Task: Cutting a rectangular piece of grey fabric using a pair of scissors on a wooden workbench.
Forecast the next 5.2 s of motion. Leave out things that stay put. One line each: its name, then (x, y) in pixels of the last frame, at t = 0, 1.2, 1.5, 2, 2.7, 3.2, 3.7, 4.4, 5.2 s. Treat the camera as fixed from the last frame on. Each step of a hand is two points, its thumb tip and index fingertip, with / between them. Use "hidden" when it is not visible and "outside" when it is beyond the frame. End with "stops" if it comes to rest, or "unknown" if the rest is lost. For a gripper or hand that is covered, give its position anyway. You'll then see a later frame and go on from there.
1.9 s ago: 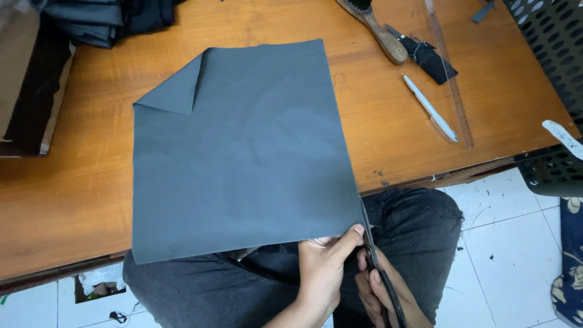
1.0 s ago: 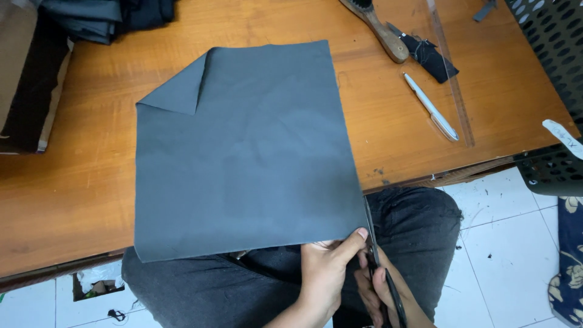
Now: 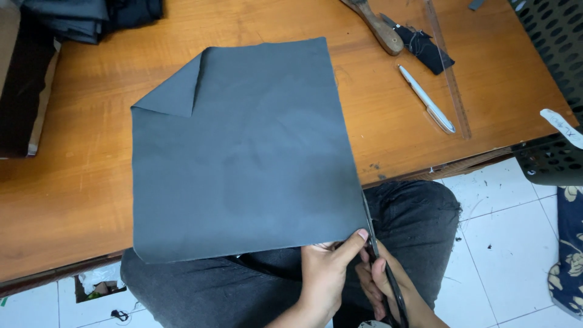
grey fabric piece: (246, 152) (248, 154) (249, 155) (252, 156) (255, 159) (255, 162) (257, 164) (257, 160) (260, 168)
left hand: (365, 231)/(360, 245) (366, 235)/(362, 253) (367, 238)/(363, 250) (367, 241)/(366, 251) (370, 246)/(363, 260) (370, 248)/(365, 256) (372, 251)/(369, 254) (357, 247)/(355, 267) (362, 250)/(346, 235)
right hand: (376, 256)/(360, 266) (376, 254)/(352, 260) (378, 250)/(364, 267) (379, 251)/(364, 268) (381, 250)/(348, 247) (381, 250)/(355, 259) (378, 248)/(363, 269) (380, 249)/(347, 241) (383, 248)/(351, 238)

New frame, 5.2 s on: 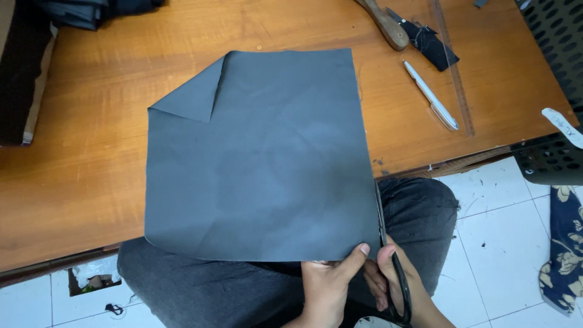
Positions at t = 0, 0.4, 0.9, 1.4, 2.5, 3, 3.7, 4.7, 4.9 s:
grey fabric piece: (262, 161) (263, 163) (266, 165) (267, 167) (269, 171) (270, 172) (271, 173) stops
black scissors: (384, 241) (384, 241) (386, 240) (388, 237) (389, 232) (390, 231) (390, 229) (395, 220) (412, 218)
left hand: (364, 245)/(348, 230) (366, 247)/(344, 225) (369, 251)/(342, 224) (368, 253)/(348, 233) (370, 259)/(346, 230) (370, 261)/(345, 230) (370, 263)/(345, 233) stops
right hand: (385, 243)/(352, 233) (386, 244)/(353, 237) (384, 242)/(353, 239) (390, 240)/(360, 229) (391, 236)/(358, 240) (392, 232)/(360, 247) (388, 231)/(360, 225) (391, 218)/(375, 245) (418, 216)/(389, 229)

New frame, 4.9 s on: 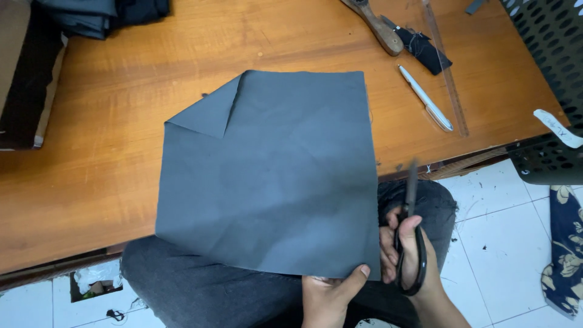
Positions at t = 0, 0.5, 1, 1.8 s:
grey fabric piece: (272, 178) (272, 177) (273, 177) (258, 151)
black scissors: (409, 217) (413, 215) (412, 213) (398, 168)
left hand: (366, 264)/(344, 239) (365, 262)/(345, 237) (366, 262)/(341, 233) (196, 205)/(192, 206)
right hand: (414, 215)/(387, 228) (379, 219)/(398, 219) (376, 222)/(399, 217) (357, 183)/(384, 171)

